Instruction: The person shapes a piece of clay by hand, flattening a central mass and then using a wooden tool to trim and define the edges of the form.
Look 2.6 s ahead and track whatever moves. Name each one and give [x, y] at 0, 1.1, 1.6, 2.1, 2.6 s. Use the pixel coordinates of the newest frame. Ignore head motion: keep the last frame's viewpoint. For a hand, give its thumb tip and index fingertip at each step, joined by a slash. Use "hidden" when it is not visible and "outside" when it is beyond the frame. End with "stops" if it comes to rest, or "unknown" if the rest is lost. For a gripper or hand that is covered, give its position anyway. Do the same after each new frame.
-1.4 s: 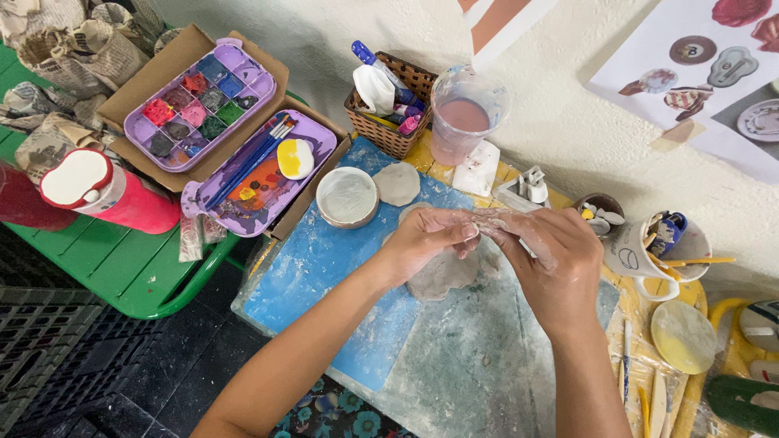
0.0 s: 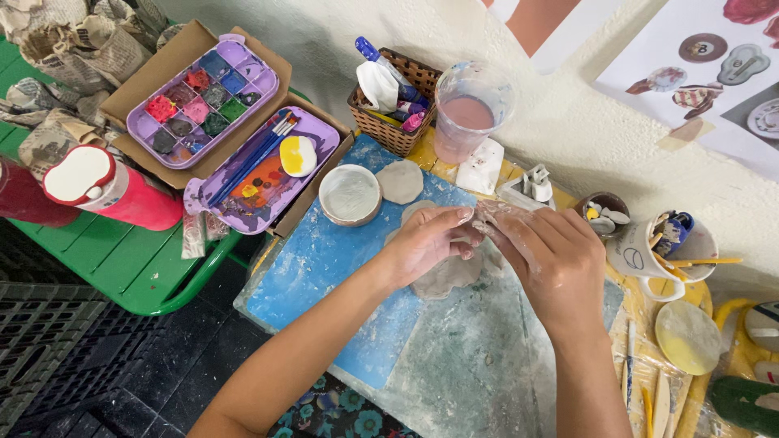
small piece of gray clay: [478, 219] [480, 219] [484, 220] [484, 220] [480, 245]
left hand: [462, 213]/[480, 223] [471, 228]/[480, 228] [465, 217]/[478, 234] [468, 216]/[480, 237] [468, 246]/[501, 240]
right hand: [492, 236]/[497, 215] [490, 246]/[490, 211] [496, 240]/[502, 216] [501, 233]/[511, 219] [483, 252]/[490, 215]

